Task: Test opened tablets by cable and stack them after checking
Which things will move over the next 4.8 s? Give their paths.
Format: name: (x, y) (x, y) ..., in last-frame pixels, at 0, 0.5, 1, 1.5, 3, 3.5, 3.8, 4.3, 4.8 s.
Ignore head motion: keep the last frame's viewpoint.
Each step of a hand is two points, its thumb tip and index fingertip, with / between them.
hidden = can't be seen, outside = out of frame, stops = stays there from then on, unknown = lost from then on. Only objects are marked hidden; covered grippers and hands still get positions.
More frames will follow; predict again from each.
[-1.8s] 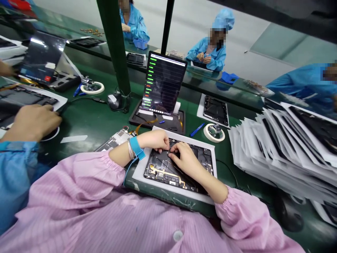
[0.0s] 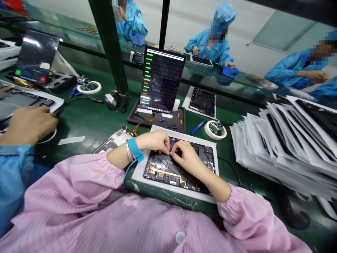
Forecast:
black plug-in test cable: (234, 170) (234, 170) (234, 170) (234, 170) (234, 170) (229, 177) (225, 178) (225, 176) (222, 174)
left hand: (168, 154)/(168, 153) (168, 154)/(168, 154) (168, 154)/(168, 154) (168, 152)/(168, 154) (193, 145)/(188, 143) (199, 148)/(192, 147) stops
right hand: (172, 153)/(173, 154) (172, 153)/(173, 154) (172, 154)/(173, 154) (173, 153)/(173, 154) (248, 191)/(236, 180) (233, 177)/(226, 175) (228, 178)/(222, 177) (227, 179)/(221, 176) (222, 178)/(217, 172)

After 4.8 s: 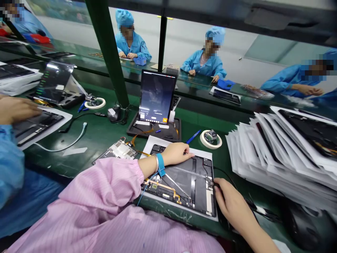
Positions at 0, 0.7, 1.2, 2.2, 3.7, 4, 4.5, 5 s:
black plug-in test cable: (216, 183) (218, 189) (218, 188) (215, 183) (217, 184) (215, 188) (223, 179) (213, 186)
left hand: (194, 155)/(186, 155) (193, 156)/(185, 157) (194, 156)/(185, 157) (143, 116)/(140, 113) (175, 133)/(178, 127) (191, 155)/(185, 156) stops
right hand: (216, 188)/(211, 181) (220, 191)/(214, 185) (218, 189)/(214, 184) (215, 188)/(214, 182) (216, 188)/(212, 179) (216, 189)/(210, 181) (223, 179)/(218, 176) (213, 184)/(215, 185)

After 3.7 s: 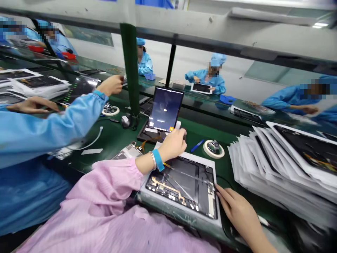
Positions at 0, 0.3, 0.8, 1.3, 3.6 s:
black plug-in test cable: (218, 190) (217, 193) (223, 185) (215, 190) (217, 191)
left hand: (180, 140)/(183, 135) (194, 161)/(188, 161) stops
right hand: (217, 193)/(213, 185) (218, 193)/(212, 186) (223, 184)/(219, 181) (215, 187)/(216, 189) unknown

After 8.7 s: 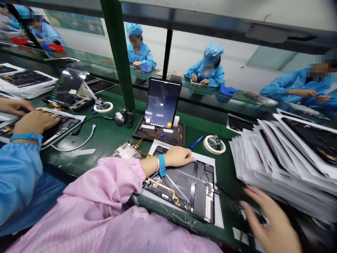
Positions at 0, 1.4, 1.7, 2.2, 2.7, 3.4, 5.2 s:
orange flex test cable: (146, 155) (146, 155) (161, 166) (161, 166) (163, 165) hidden hidden
blue pen: (196, 142) (238, 187) (241, 189) (236, 191) (204, 154) (188, 142) (188, 142)
left hand: (196, 160)/(188, 160) (163, 136)/(160, 134) (169, 169)/(165, 165) (167, 167)/(163, 167) (165, 165)/(164, 167) (169, 154)/(167, 156) (160, 131)/(160, 134)
right hand: (244, 205)/(244, 191) (221, 176)/(222, 175) (217, 177)/(220, 178) (213, 179)/(215, 184) (204, 150)/(201, 146) (197, 129)/(201, 133) unknown

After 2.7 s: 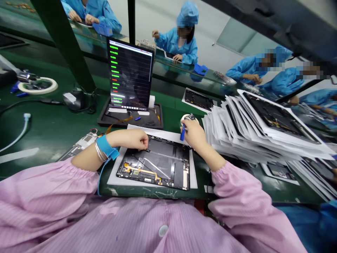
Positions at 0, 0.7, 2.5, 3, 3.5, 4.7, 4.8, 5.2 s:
opened black tablet chassis on white sheet: (199, 100) (199, 100) hidden (184, 85) (210, 95) (158, 163) stops
blue pen: (183, 131) (167, 122) stops
left hand: (144, 148)/(144, 151) (147, 137)/(145, 139) (134, 113)/(135, 116) (137, 116)/(138, 118) (133, 108)/(132, 111) (138, 155)/(143, 157) (139, 155)/(143, 158) (141, 157)/(142, 158)
right hand: (183, 128)/(180, 124) (175, 107)/(179, 111) unknown

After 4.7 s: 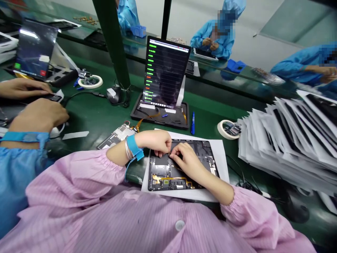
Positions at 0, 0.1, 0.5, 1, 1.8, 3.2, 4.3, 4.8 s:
black plug-in test cable: (232, 160) (232, 160) (232, 160) (239, 163) (247, 166) (232, 176) (236, 175) (236, 178)
left hand: (165, 153)/(169, 156) (166, 153)/(169, 156) (167, 155)/(168, 157) (175, 129)/(177, 123) (198, 144)/(195, 142) (206, 147)/(197, 148) stops
right hand: (171, 154)/(173, 156) (171, 154)/(173, 156) (171, 154)/(173, 156) (177, 150)/(178, 152) (240, 166)/(237, 164) (223, 178)/(215, 172) (230, 177)/(228, 175) (229, 177)/(229, 179)

